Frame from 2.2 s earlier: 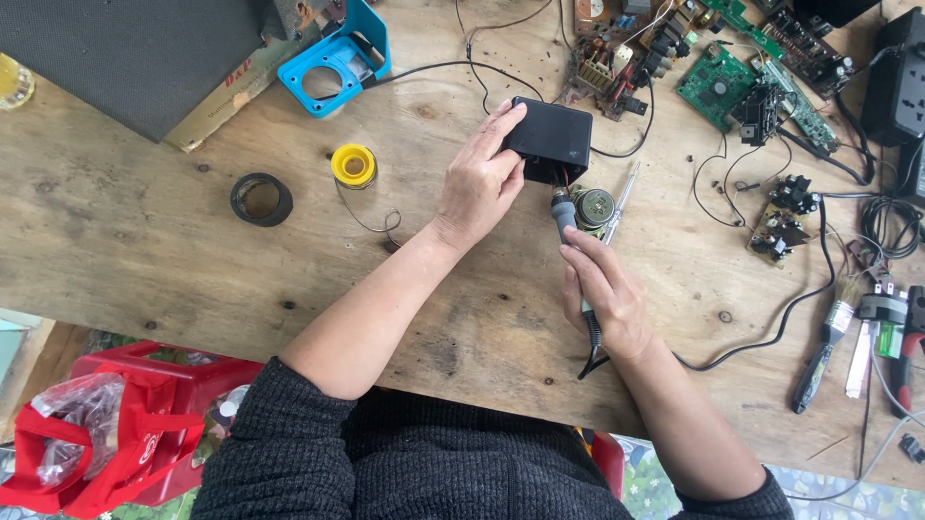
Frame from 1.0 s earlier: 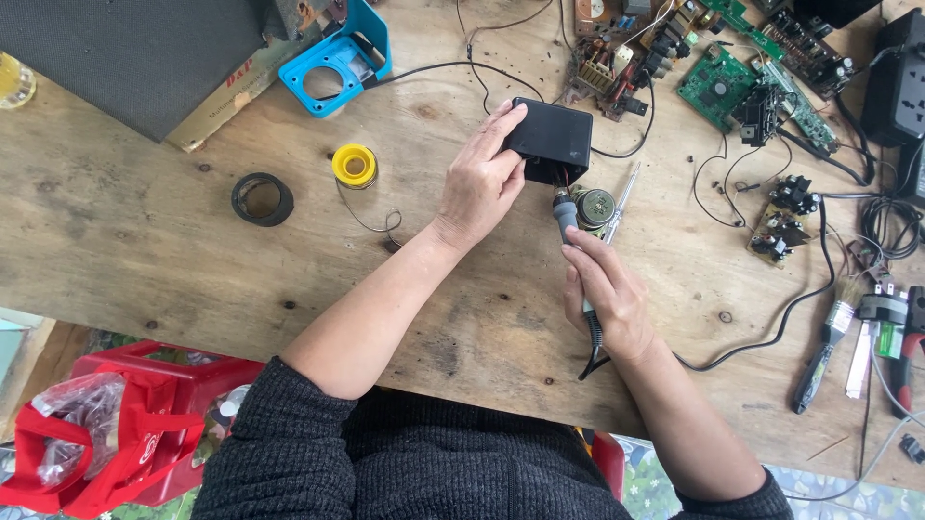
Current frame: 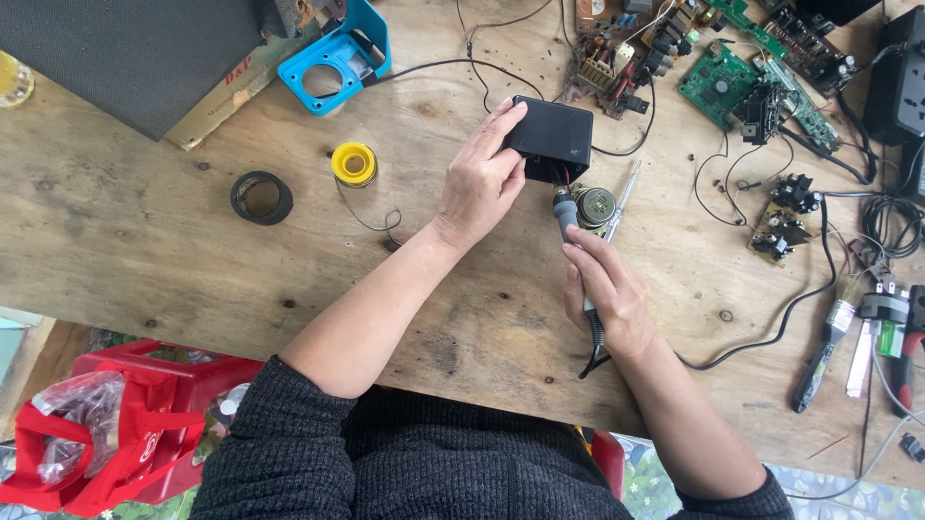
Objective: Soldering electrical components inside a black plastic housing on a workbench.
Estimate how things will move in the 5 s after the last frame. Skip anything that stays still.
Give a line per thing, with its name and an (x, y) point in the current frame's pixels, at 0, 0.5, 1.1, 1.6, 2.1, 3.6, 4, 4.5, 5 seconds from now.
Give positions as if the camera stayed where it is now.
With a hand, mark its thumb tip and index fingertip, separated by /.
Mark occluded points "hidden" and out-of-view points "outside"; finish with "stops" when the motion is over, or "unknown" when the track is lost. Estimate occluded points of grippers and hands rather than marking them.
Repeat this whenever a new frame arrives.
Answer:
grey soldering iron: (575, 253) (575, 252) (575, 253) (580, 253) (580, 252) (557, 251) (539, 250) (529, 252) (529, 253)
right hand: (572, 267)/(561, 246) (571, 266)/(561, 246) (571, 267)/(561, 246) (578, 266)/(567, 245) (577, 266)/(565, 247) (537, 268)/(543, 243) (549, 282)/(523, 248) (545, 279)/(525, 253) (608, 448)/(595, 425)

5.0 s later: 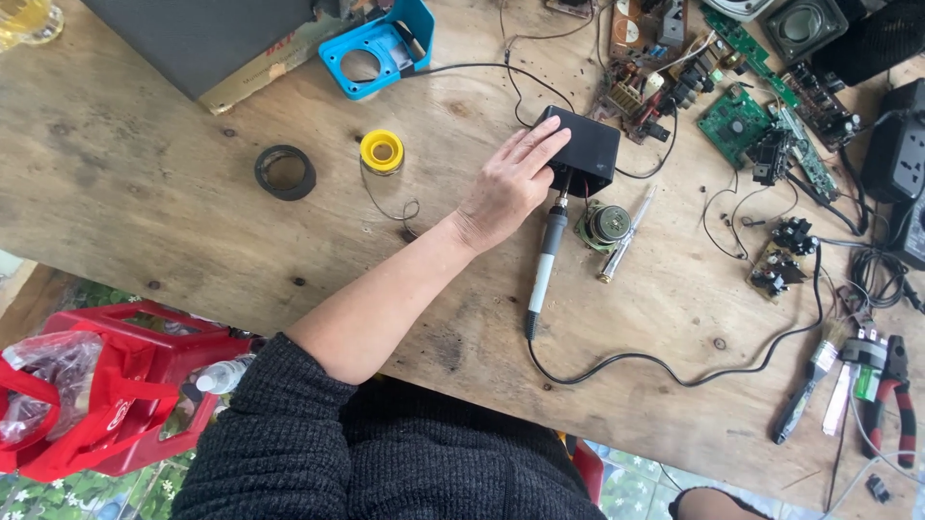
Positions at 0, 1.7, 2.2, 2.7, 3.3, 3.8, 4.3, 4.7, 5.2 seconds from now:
grey soldering iron: (548, 260) (548, 260) (548, 260) (548, 260) (550, 261) (579, 271) (587, 261) stops
right hand: (631, 452)/(614, 430) (649, 307)/(645, 302) unknown

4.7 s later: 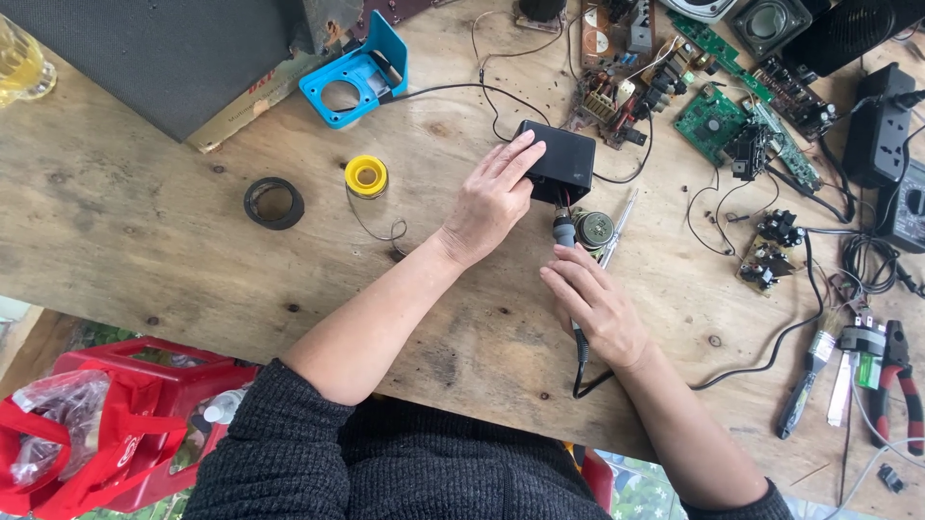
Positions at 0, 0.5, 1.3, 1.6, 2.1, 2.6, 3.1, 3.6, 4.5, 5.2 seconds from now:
right hand: (555, 292)/(542, 269) (561, 293)/(545, 267) (564, 288)/(547, 268) (566, 289)/(551, 266) (567, 284)/(551, 266) (563, 288)/(549, 264) (577, 286)/(557, 266) (570, 283)/(552, 265) (571, 282)/(553, 266) (565, 291)/(551, 268)

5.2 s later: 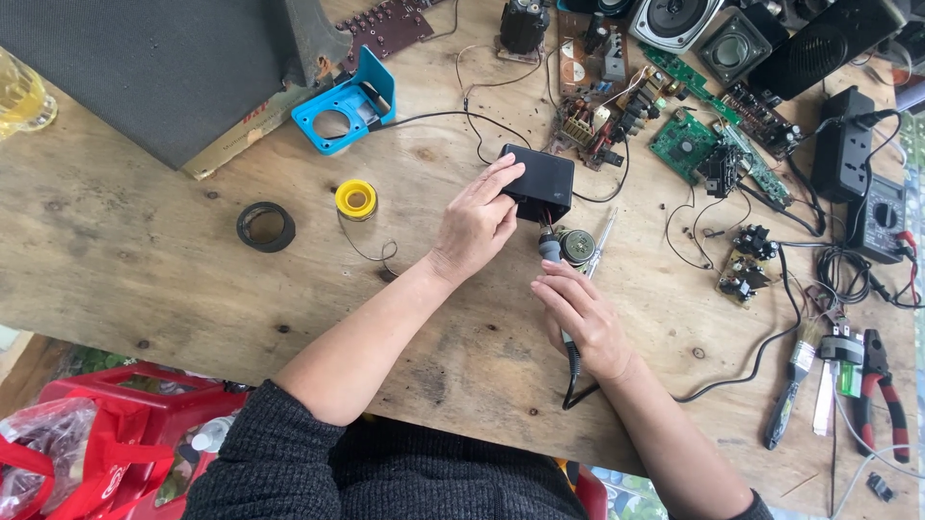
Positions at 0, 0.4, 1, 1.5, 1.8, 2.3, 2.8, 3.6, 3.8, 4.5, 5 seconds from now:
right hand: (549, 306)/(535, 284) (547, 308)/(531, 285) (559, 288)/(547, 271) (561, 289)/(554, 277) stops

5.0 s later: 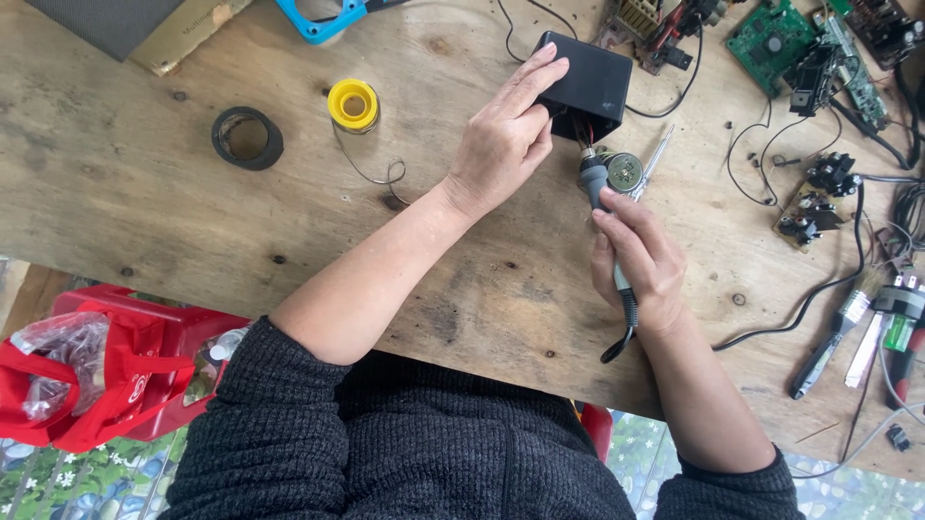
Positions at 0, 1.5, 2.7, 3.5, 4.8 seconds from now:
grey soldering iron: (608, 228) (623, 198) (628, 200) (650, 236) (766, 216)
left hand: (534, 107)/(533, 140) (544, 97)/(538, 125) (549, 83)/(551, 104) (541, 99)/(542, 101) (428, 54)/(385, 41)
right hand: (606, 229)/(597, 216) (610, 221)/(605, 197) (612, 220)/(607, 195) (645, 256)/(636, 242) (796, 248)/(757, 221)

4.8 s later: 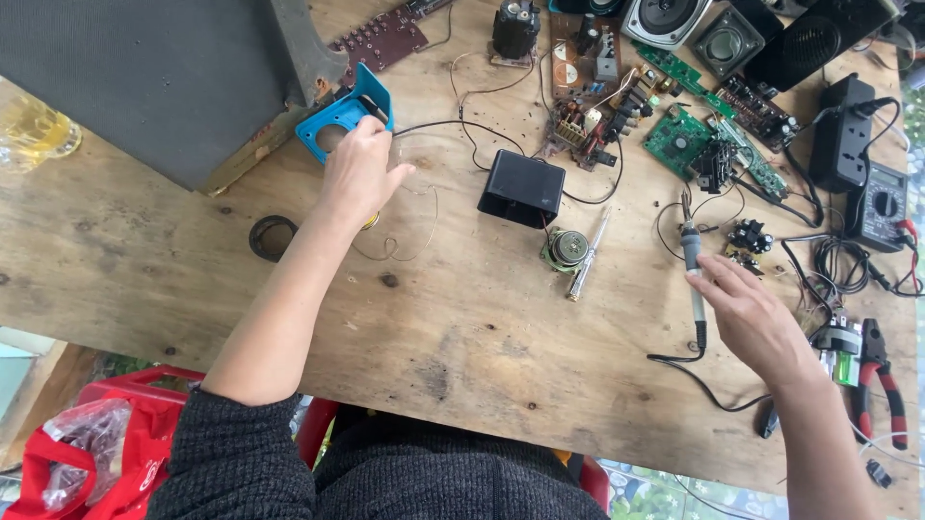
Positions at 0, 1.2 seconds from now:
clear tester screwdriver: (588, 256) (619, 276)
left hand: (413, 171)/(380, 165) (506, 213)/(524, 175)
right hand: (726, 299)/(690, 278) (615, 304)/(615, 291)

